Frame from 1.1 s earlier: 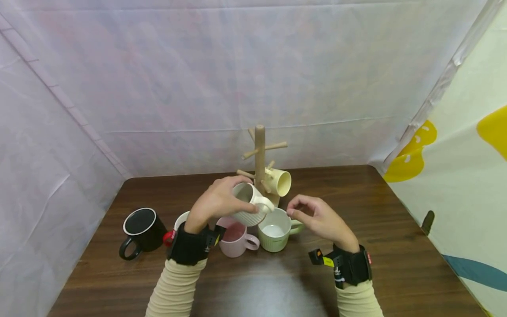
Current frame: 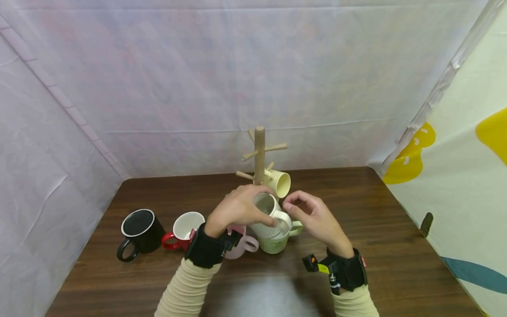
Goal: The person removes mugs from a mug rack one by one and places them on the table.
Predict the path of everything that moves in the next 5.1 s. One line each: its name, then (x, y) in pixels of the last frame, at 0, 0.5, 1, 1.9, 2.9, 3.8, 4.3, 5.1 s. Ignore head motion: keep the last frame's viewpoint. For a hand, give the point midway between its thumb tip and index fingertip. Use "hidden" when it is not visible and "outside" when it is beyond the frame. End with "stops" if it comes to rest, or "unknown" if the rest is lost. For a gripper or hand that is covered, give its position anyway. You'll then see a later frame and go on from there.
white ribbed mug: (267, 217) (270, 218) (270, 217) (268, 213) (272, 207) (289, 202) (300, 200) (308, 202)
left hand: (274, 211) (277, 214) (278, 213) (276, 208) (281, 198) (278, 201) (266, 207) (252, 212)
right hand: (282, 206) (281, 205) (280, 205) (280, 213) (286, 207) (309, 201) (318, 199) (326, 201)

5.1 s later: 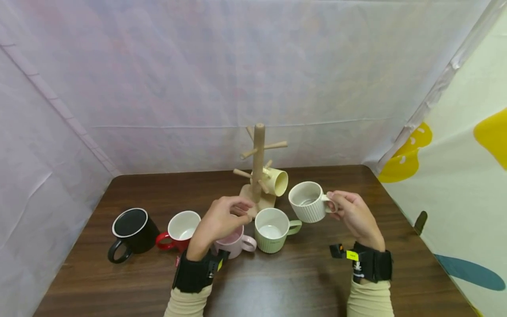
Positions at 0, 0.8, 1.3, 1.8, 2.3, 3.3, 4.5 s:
white ribbed mug: (307, 202) (314, 209) (313, 214) (313, 214) (311, 213) (317, 217) (317, 219)
right hand: (326, 201) (329, 206) (330, 212) (327, 214) (325, 217) (331, 228) (334, 219)

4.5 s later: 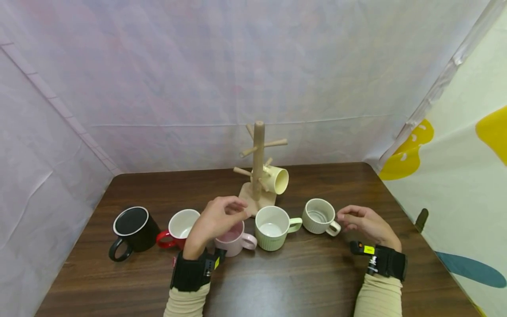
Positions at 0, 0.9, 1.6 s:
right hand: (335, 216) (315, 196) (290, 179)

